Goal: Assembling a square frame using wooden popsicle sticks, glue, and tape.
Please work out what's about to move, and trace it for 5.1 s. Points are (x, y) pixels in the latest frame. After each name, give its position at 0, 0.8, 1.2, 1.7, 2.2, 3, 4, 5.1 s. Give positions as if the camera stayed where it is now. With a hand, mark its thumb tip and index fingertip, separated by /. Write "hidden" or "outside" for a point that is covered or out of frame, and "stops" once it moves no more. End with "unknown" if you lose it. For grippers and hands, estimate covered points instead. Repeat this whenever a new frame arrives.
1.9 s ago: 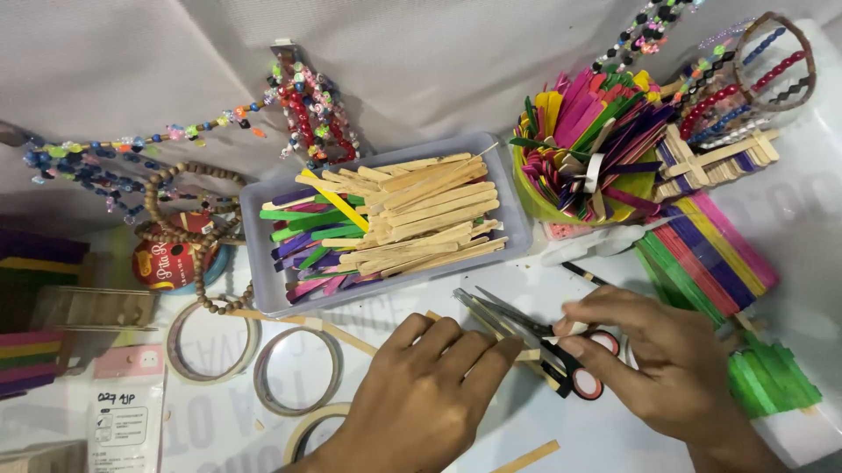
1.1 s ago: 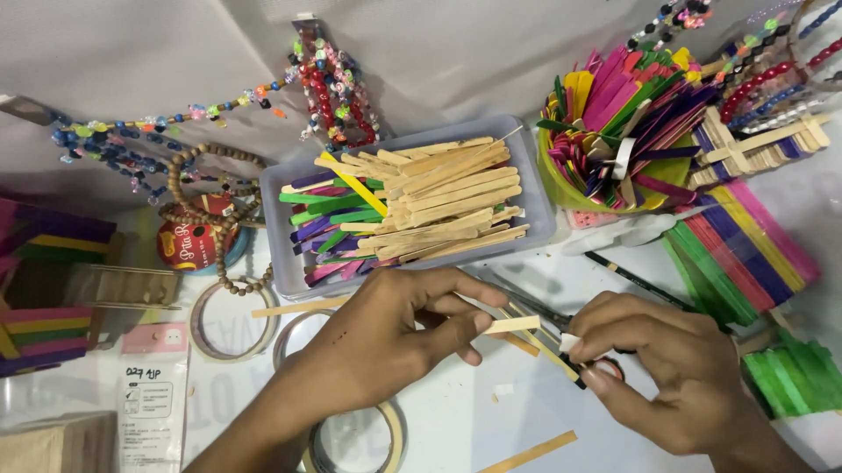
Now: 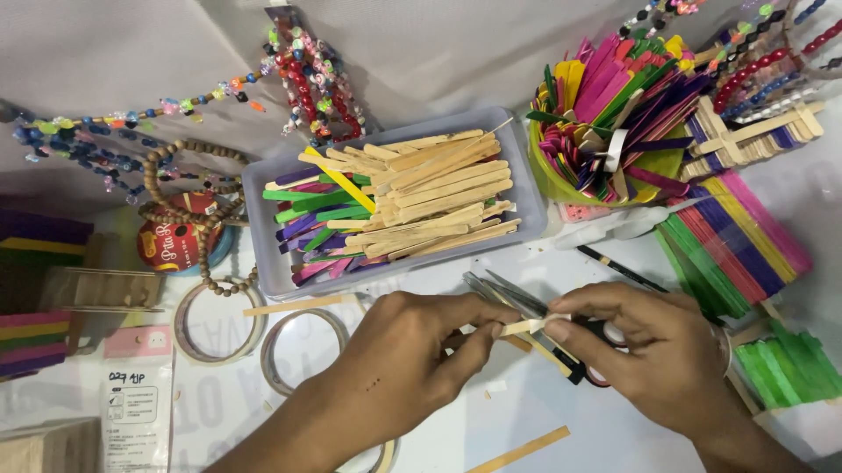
pale wooden popsicle stick: (513, 330) (514, 334) (515, 336) (515, 339) (516, 339) (516, 338) (523, 356) (508, 357)
tan wooden popsicle stick: (520, 449) (520, 449) (520, 449) (520, 449) (520, 449) (520, 449) (520, 449) (488, 463)
small piece of masking tape: (553, 319) (547, 321) (549, 324) (537, 334) (536, 333) (545, 329) (540, 353) (543, 351)
left hand: (489, 329)/(519, 320) (492, 332)/(522, 323) (493, 334)/(523, 325) (497, 335)/(523, 330) (497, 336)/(525, 327) (495, 337)/(524, 326) (503, 358)/(542, 346) (486, 370)/(515, 340)
right hand: (557, 327)/(558, 309) (551, 330)/(554, 316) (550, 333)/(544, 311) (553, 338)/(544, 323) (548, 332)/(541, 318) (550, 336)/(549, 317) (543, 347)/(546, 356) (500, 457)/(522, 456)

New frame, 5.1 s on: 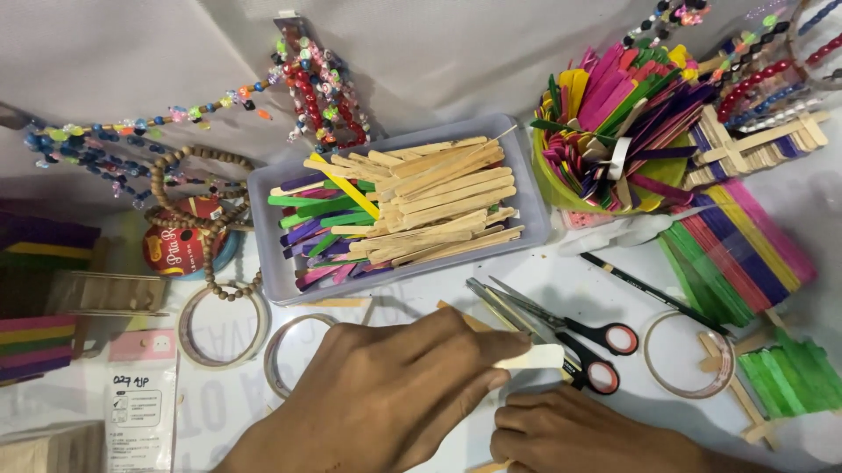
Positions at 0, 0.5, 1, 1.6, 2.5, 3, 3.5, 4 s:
pale wooden popsicle stick: (510, 361) (514, 357) (514, 350) (461, 298) (153, 197) (339, 234) (451, 256) (410, 282)
strip of popsicle sticks taped end to end: (366, 302) (309, 355) (254, 406) (347, 384) (449, 359) (558, 373) (554, 390) (566, 415)
tan wooden popsicle stick: (489, 468) (559, 416) (602, 362) (536, 384) (512, 372) stops
small piece of masking tape: (546, 356) (546, 348) (536, 341) (490, 278) (92, 166) (335, 210) (468, 234) (422, 269)
left hand: (489, 374)/(517, 345) (492, 377)/(517, 343) (503, 362)/(537, 347) (449, 319)/(478, 279) (171, 232)/(136, 204) (464, 290)/(487, 260) (449, 270)/(458, 251) (412, 292)/(401, 297)
right hand: (502, 461)/(523, 461) (582, 420)/(580, 413) (617, 365)/(615, 344) (563, 385)/(553, 376) (511, 419)/(484, 344) (619, 380)/(564, 371) (620, 388)/(562, 389) outside

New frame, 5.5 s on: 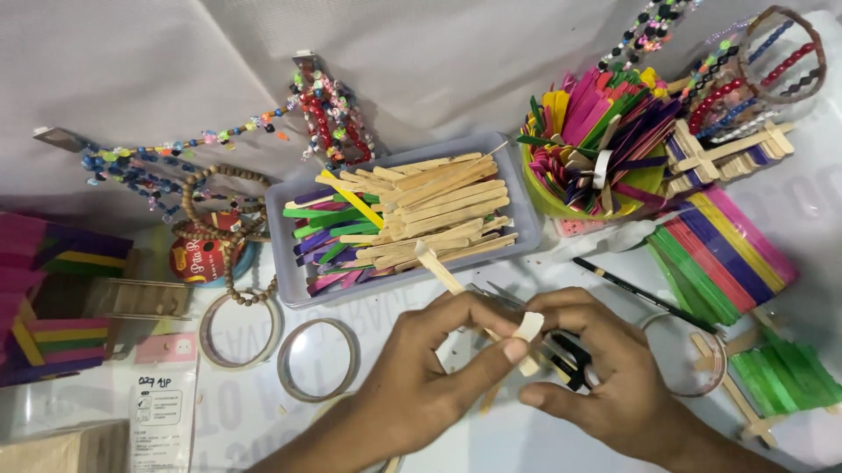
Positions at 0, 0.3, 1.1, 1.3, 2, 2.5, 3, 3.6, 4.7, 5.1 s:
pale wooden popsicle stick: (520, 340) (538, 353) (641, 329) (634, 326) (640, 307) (638, 290) (650, 292) (649, 285) (650, 285) (634, 299)
strip of popsicle sticks taped end to end: (454, 286) (465, 307) (488, 374) (496, 379) (510, 373) (516, 378) (518, 377) (518, 375) (521, 378) (480, 439)
small piece of masking tape: (531, 323) (551, 341) (741, 294) (738, 296) (752, 290) (736, 265) (756, 269) (745, 235) (742, 235) (730, 254)
left hand: (520, 344)/(513, 340) (541, 361)/(535, 359) (486, 326)/(495, 310) (499, 338)/(506, 276) (511, 387)/(541, 279) (513, 396)/(551, 294) (514, 396)/(556, 309) (505, 390)/(565, 317) (499, 397)/(570, 324) (545, 370)/(552, 353)
right hand: (524, 391)/(532, 325) (529, 384)/(557, 346) (693, 322)/(674, 301) (662, 325)/(670, 299) (630, 310)/(639, 290) (627, 294)/(639, 275) (636, 289)/(641, 280) (651, 283)/(662, 265) (646, 285)/(661, 266) (632, 296)/(646, 285)

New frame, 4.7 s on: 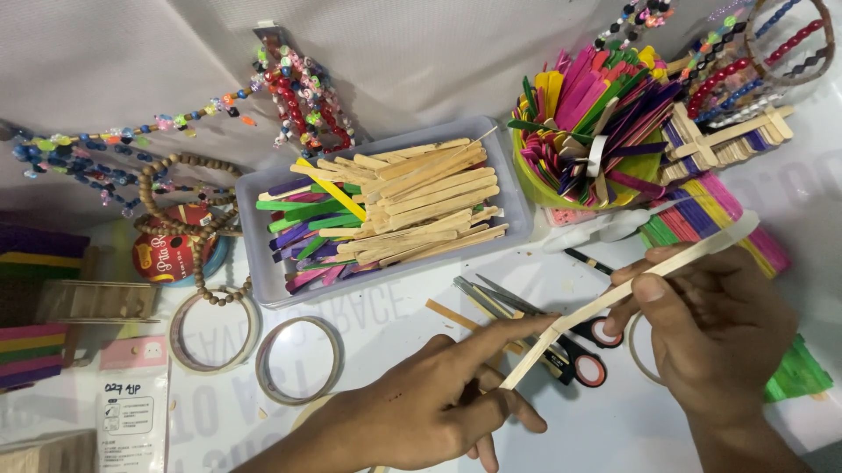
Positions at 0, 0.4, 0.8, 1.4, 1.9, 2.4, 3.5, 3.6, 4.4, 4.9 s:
pale wooden popsicle stick: (645, 279) (628, 297) (614, 305) (609, 332) (455, 198) (448, 215) (384, 301) (381, 299) (394, 322) (362, 286)
strip of popsicle sticks taped end to end: (512, 381) (470, 447) (455, 461) (484, 435) (471, 418) (464, 401) (399, 412) (397, 408) (408, 424) (409, 430)
tan wooden popsicle stick: hidden hidden hidden hidden hidden hidden (503, 398) (509, 389) (546, 326) (527, 336)
small piece of masking tape: (742, 226) (729, 246) (702, 246) (707, 323) (487, 95) (493, 123) (419, 251) (415, 244) (449, 291) (360, 242)
left hand: (488, 402)/(563, 322) (537, 372)/(543, 353) (537, 366)/(542, 372) (522, 342)/(534, 335) (449, 266)/(447, 264) (421, 261)/(414, 257) (367, 306)/(361, 307) (365, 304)/(362, 300) (359, 316)/(359, 310) (349, 341)/(336, 308)
right hand: (641, 278)/(656, 258) (626, 291)/(640, 279) (604, 317)/(606, 292) (541, 337)/(553, 316) (483, 396)/(471, 404) (478, 421)/(471, 415) (523, 381)/(505, 384) (543, 350)/(538, 330) (530, 329)/(528, 317) (515, 344)/(515, 334)

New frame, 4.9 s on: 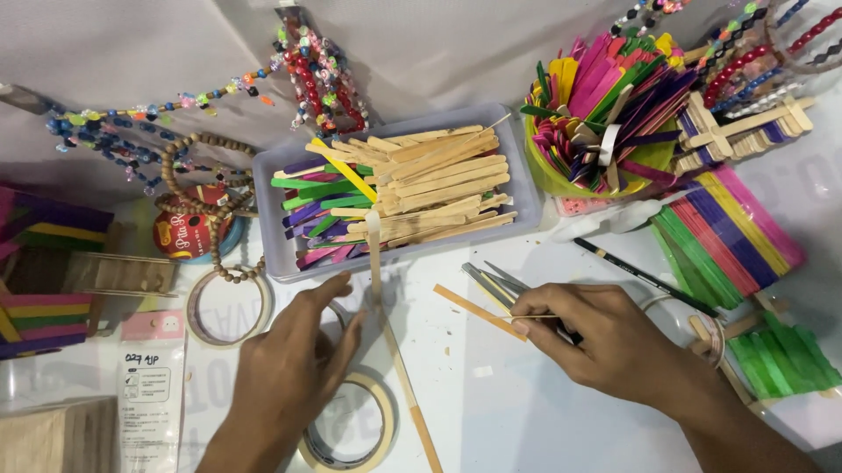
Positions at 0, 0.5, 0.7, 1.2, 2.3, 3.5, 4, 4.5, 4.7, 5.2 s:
tan wooden popsicle stick: (533, 317) (519, 323) (508, 328) (569, 366) (587, 355) (592, 368) (579, 301) (601, 347) (592, 359) (628, 360)
cream masking tape roll: (345, 422) (348, 420) (343, 425) (456, 309) (493, 286) (513, 300) (473, 230) (492, 292) (495, 304) (525, 330)
left hand: (358, 320)/(346, 287) (341, 407)/(360, 371) (337, 403)/(340, 381) (406, 291)/(409, 267) (457, 267)/(463, 271) (489, 294)/(507, 263) (424, 205)/(437, 186) (459, 256)/(494, 244) (459, 254)/(514, 239) (505, 288)/(526, 255)
right hand: (521, 327)/(521, 319) (523, 331)/(523, 324) (514, 333)/(510, 331) (519, 407)/(538, 293) (537, 345)/(579, 277) (531, 324)/(554, 297) (501, 273)/(540, 220) (522, 314)/(547, 269) (518, 319)/(547, 294) (554, 315)/(572, 297)

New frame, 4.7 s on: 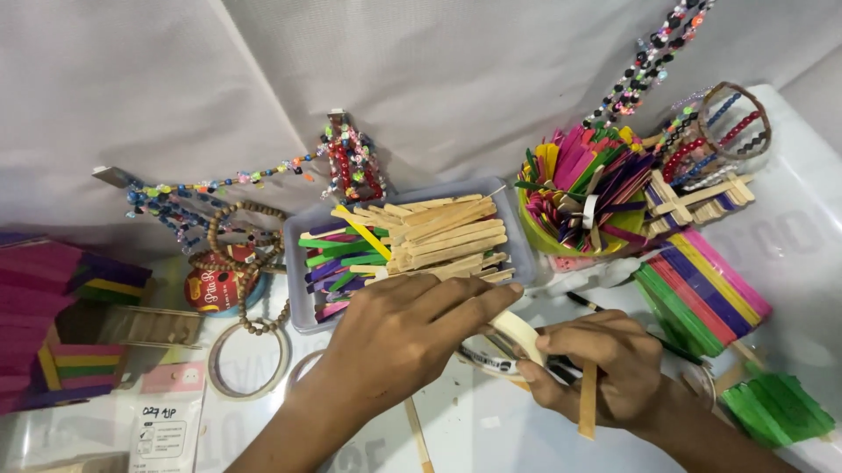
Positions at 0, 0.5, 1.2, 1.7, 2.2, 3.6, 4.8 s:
tan wooden popsicle stick: (588, 397) (620, 397) (626, 410) (620, 407) (597, 398) (595, 361) (603, 394)
cream masking tape roll: (503, 342) (529, 369) (521, 374) (502, 358) (484, 361) (485, 352) (472, 326)
left hand: (469, 302)/(514, 289) (508, 334)/(525, 304) (510, 338)/(536, 319) (497, 320)/(518, 294) (494, 318)/(509, 306) (498, 315)/(508, 275) (514, 358)/(492, 345)
right hand: (521, 362)/(545, 338) (552, 358)/(567, 342) (544, 366)/(562, 348) (551, 375)/(544, 328) (543, 344)/(539, 346) (529, 376)/(563, 357) (527, 351)/(525, 340)

